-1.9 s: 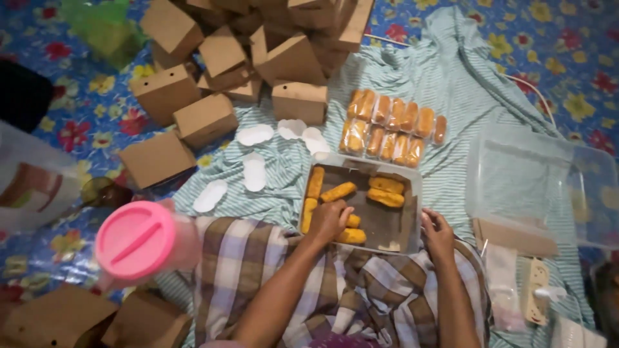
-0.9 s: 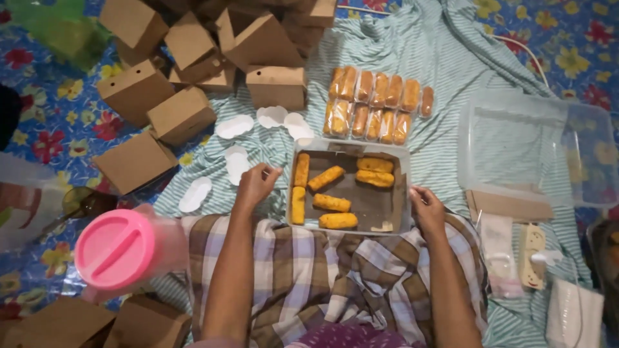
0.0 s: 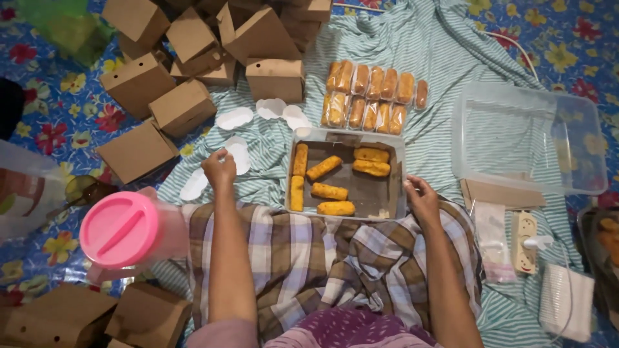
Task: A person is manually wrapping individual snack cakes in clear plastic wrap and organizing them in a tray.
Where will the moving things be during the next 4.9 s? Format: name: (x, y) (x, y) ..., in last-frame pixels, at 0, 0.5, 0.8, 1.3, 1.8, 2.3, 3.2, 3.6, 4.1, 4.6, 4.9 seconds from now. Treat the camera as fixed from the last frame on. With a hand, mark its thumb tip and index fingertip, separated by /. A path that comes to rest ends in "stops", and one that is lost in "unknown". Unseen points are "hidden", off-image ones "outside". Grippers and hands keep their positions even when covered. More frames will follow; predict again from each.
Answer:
white paper liner: (238, 155) (238, 149) (239, 148) (236, 153) (242, 150) (253, 149) (390, 204) (387, 201) (385, 193) (384, 183) (383, 184)
left hand: (229, 153)/(224, 150) (252, 153)/(249, 148) (239, 152)/(238, 144) (233, 161)/(235, 157) (237, 156)/(237, 158) (248, 152)/(238, 145) (385, 197)/(384, 190) (314, 173)/(313, 167) (324, 186)/(326, 183) stops
right hand: (405, 182)/(408, 175) (406, 182)/(408, 175) (405, 183)/(408, 176) (406, 182)/(409, 175) (405, 181)/(408, 174) (404, 182)/(407, 175) (391, 200)/(386, 188) (402, 196)/(390, 182) (407, 188)/(392, 175) (413, 180)/(390, 168) (409, 180)/(388, 168)

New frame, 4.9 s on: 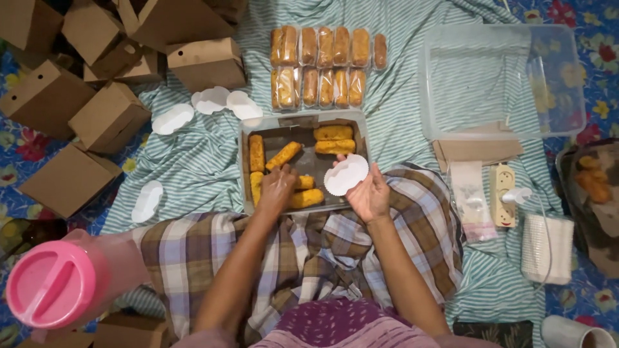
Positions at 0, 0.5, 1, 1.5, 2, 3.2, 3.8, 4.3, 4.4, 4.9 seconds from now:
white paper liner: (346, 175) (346, 176) (346, 175) (343, 175) (343, 176) (357, 175) (349, 180) (326, 170) (319, 167) (308, 174)
golden snack cake: (302, 182) (306, 176) (306, 176) (306, 177) (304, 173) (349, 172) (345, 178) (322, 168) (314, 164) (304, 174)
left hand: (289, 179)/(291, 179) (296, 178)/(298, 171) (297, 175)/(298, 172) (298, 182)/(298, 173) (305, 188)/(299, 174) (348, 190)/(338, 175) (346, 202)/(339, 171) (316, 186)/(312, 168) (310, 180)/(306, 165) (300, 187)/(295, 174)
right hand: (375, 163)/(352, 152) (373, 163)/(350, 151) (373, 163)/(349, 153) (372, 162)/(348, 152) (373, 162)/(350, 152) (379, 163)/(353, 154) (376, 163)/(356, 156) (340, 151)/(321, 154) (336, 145)/(315, 148) (328, 153)/(318, 159)

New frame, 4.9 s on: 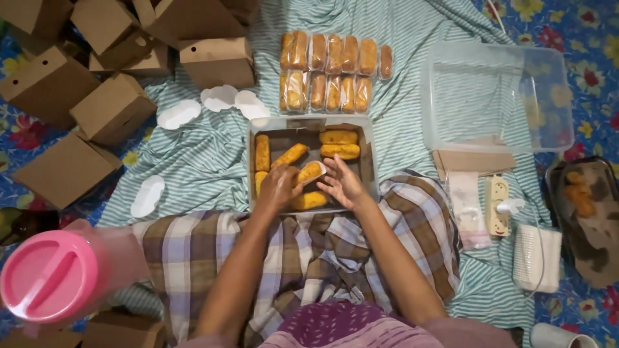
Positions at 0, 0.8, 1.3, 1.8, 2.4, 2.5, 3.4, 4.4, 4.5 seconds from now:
left hand: (304, 186)/(300, 173) (298, 185)/(291, 175) (295, 173)/(293, 158) (288, 164)/(293, 162) (289, 168)/(290, 170) (293, 165)/(292, 159) (297, 161)/(292, 162) (306, 167)/(289, 181) (307, 168)/(288, 181)
right hand: (336, 153)/(324, 159) (414, 169)/(401, 159) stops

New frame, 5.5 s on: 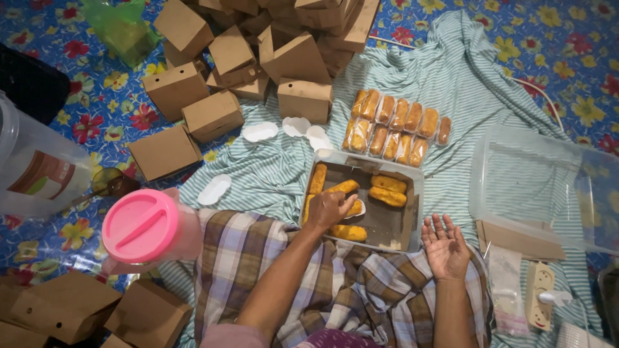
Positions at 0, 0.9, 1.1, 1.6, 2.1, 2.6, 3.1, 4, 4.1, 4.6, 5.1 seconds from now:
white paper liner: (296, 127) (296, 127) (296, 127) (296, 127) (296, 127) (296, 127) (296, 127) (286, 121) (296, 124) (378, 197) (409, 217)
left hand: (355, 199)/(337, 208) (347, 190)/(339, 198) (343, 189)/(339, 194) (346, 191)/(344, 185) (352, 194)/(341, 199) (343, 191)/(345, 185) (315, 159)/(315, 152) (276, 138)/(274, 130) (288, 147)/(286, 138) (361, 218)/(365, 203) (348, 211)/(349, 203)
right hand: (458, 227)/(446, 216) (459, 227)/(446, 216) (459, 228)/(446, 217) (459, 227)/(446, 216) (459, 227)/(446, 216) (458, 227)/(446, 216) (458, 227)/(445, 215) (458, 228)/(445, 215) (457, 228)/(445, 215) (394, 224)/(396, 203) (405, 213)/(402, 203)

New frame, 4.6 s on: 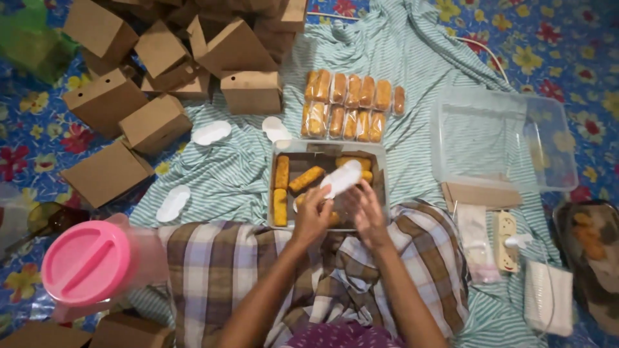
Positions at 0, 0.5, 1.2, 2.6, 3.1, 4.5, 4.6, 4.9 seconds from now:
white paper liner: (341, 179) (374, 195) (358, 196) (220, 169) stops
left hand: (330, 202)/(331, 186) (316, 197)/(316, 189) (330, 198)/(322, 189) (319, 188)/(298, 162) (327, 185)/(302, 164) (325, 199)/(325, 195) stops
right hand: (363, 202)/(363, 180) (372, 189)/(368, 179) (367, 186)/(356, 183) (375, 208)/(380, 188) (301, 216)/(314, 165) (466, 250)/(477, 250) (464, 256)/(468, 255) (470, 263)/(472, 258)

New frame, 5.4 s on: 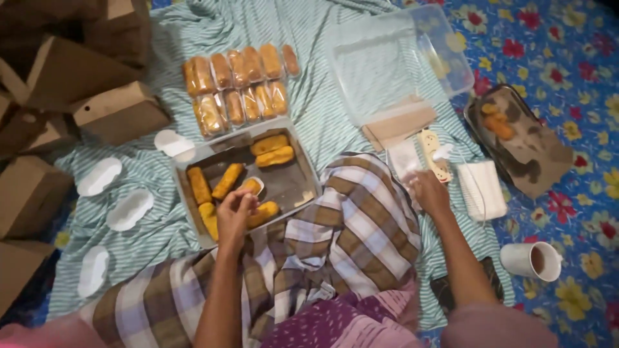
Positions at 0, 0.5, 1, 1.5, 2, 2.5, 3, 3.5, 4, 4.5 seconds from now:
clear plastic wrapper: hidden hidden (432, 159) (431, 144) (366, 141) (271, 186) (263, 173) (252, 165) stops
clear plastic wrapper: hidden hidden hidden hidden hidden hidden hidden hidden (409, 143) (411, 172)
left hand: (250, 195)/(251, 191) (252, 194)/(252, 190) (248, 193)/(251, 192) (248, 193)/(252, 193) (258, 193)/(254, 186) (273, 197)/(261, 180) (253, 195)/(251, 191) stops
right hand: (413, 183)/(413, 174) (406, 178)/(407, 173) (418, 169)/(421, 165) (423, 147)/(431, 137) (361, 135)/(368, 135) (271, 178)/(289, 164) (330, 137)/(340, 133) (357, 147)/(372, 143) (420, 132)/(430, 124) (428, 186)/(433, 186)

